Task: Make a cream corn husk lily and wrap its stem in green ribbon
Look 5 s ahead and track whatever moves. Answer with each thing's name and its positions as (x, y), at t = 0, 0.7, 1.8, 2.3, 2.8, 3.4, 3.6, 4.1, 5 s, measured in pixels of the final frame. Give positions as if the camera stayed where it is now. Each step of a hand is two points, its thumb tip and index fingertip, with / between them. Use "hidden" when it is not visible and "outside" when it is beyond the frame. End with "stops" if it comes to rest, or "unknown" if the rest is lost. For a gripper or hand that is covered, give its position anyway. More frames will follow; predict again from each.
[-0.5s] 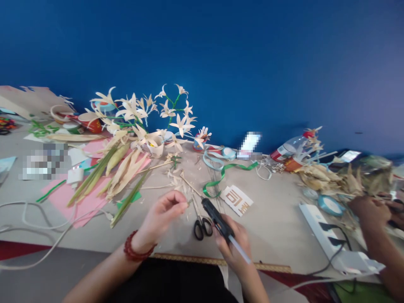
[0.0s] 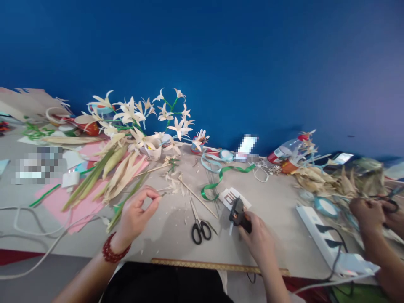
small corn husk lily on a thin stem: (162, 194) (164, 196) (182, 201) (189, 201) stops
cream corn husk petal: hidden hidden (197, 208) (211, 205) (201, 200) (198, 199) (197, 200) (196, 201) (193, 202)
left hand: (157, 199)/(157, 200) (159, 199)/(160, 202) (178, 203)/(179, 205) (185, 204)/(187, 207) (188, 204)/(190, 209) (187, 206)/(190, 210) stops
right hand: (242, 224)/(243, 214) (214, 205)/(213, 203) (199, 207)/(196, 204) (208, 205)/(209, 205) (203, 203)/(203, 204) (199, 203)/(200, 203) (199, 203)/(199, 203) (199, 203)/(197, 203) (198, 205)/(197, 199)

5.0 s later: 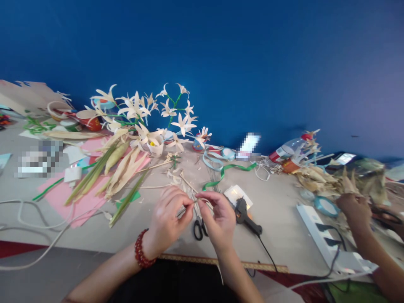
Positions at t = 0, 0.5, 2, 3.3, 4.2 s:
black hot glue gun: (245, 215) (245, 215) (282, 205) (222, 227) (220, 228)
right hand: (201, 202)/(200, 196) (209, 206)/(209, 193) (279, 206)/(273, 201) (216, 233)/(215, 235) (216, 233)/(217, 234)

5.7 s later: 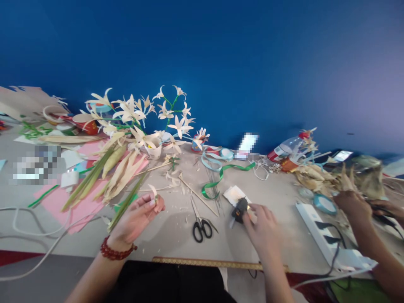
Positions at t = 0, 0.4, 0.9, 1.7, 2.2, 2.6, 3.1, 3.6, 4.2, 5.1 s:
small corn husk lily on a thin stem: (155, 194) (151, 199) (159, 196) (164, 196) (183, 198) (187, 197) (190, 200) (189, 204) stops
cream corn husk petal: hidden hidden (182, 186) (182, 185) (193, 211) (198, 215) (197, 210) (194, 211) (195, 212) (196, 214)
left hand: (156, 200)/(153, 207) (152, 206)/(150, 212) (160, 203)/(156, 210) (165, 203)/(162, 207) (184, 204)/(182, 209) (187, 202)/(185, 208) (189, 204)/(189, 206) stops
right hand: (243, 212)/(243, 207) (175, 188)/(172, 185) (183, 183)/(182, 183) (185, 191)/(183, 192) (192, 210)/(193, 210) (200, 208)/(201, 210) (201, 205)/(197, 208) (194, 207)/(197, 218) (196, 205)/(196, 209) (195, 208)/(201, 209)

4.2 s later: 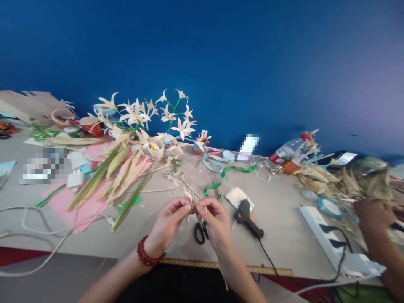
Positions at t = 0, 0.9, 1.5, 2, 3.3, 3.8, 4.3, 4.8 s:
cream corn husk petal: (198, 213) (199, 214) (202, 210) (201, 206) (197, 204) stops
right hand: (198, 206)/(198, 209) (198, 208)/(203, 210) (205, 207)/(205, 208) (202, 205)/(202, 206) (200, 204)/(200, 207) (200, 202)/(202, 206) (199, 206)/(201, 200) (199, 206)/(201, 199)

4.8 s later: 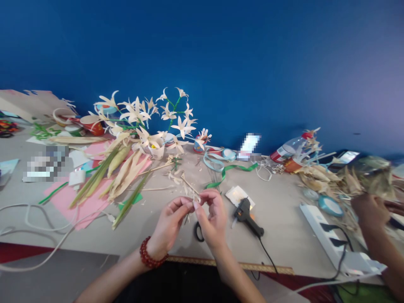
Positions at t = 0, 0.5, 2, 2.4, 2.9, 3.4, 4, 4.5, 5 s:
small corn husk lily on a thin stem: (194, 202) (181, 203) (175, 204) (189, 209) (192, 210) (191, 210) (191, 211) (192, 211) (194, 213)
left hand: (192, 204)/(191, 208) (184, 208)/(183, 215) (177, 209)/(176, 214) (190, 213)/(191, 217) (192, 216)/(195, 215) (192, 216)/(193, 218) (192, 217)/(193, 221) (193, 218)/(194, 221) (194, 221)/(194, 226)
right hand: (199, 204)/(201, 197) (205, 204)/(204, 200) (198, 204)/(189, 206) (201, 210)/(198, 209) (201, 211)/(195, 207) (201, 210)/(191, 205) (200, 213)/(193, 193) (201, 213)/(192, 192) (204, 214)/(193, 192)

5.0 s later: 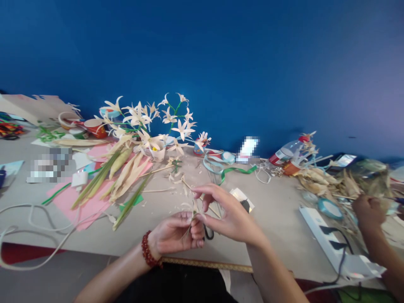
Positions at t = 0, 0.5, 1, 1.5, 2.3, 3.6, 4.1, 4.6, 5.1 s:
small corn husk lily on a thin stem: (193, 212) (193, 212) (193, 212) (191, 214) (192, 214) (197, 198) (196, 200) (196, 202) (195, 203)
left hand: (194, 221)/(194, 225) (194, 220)/(194, 224) (193, 220)/(195, 223) (191, 221)/(192, 228) (191, 217)/(193, 220) (196, 199)/(194, 200) (196, 203)/(195, 202) (197, 204)/(194, 206) (196, 208)/(197, 210)
right hand: (203, 213)/(193, 192) (203, 212)/(192, 193) (201, 214)/(191, 194) (205, 218)/(200, 196) (201, 227)/(201, 221) (202, 205)/(203, 205) (198, 209)/(196, 209) (197, 210)/(199, 213) (196, 214)/(198, 216)

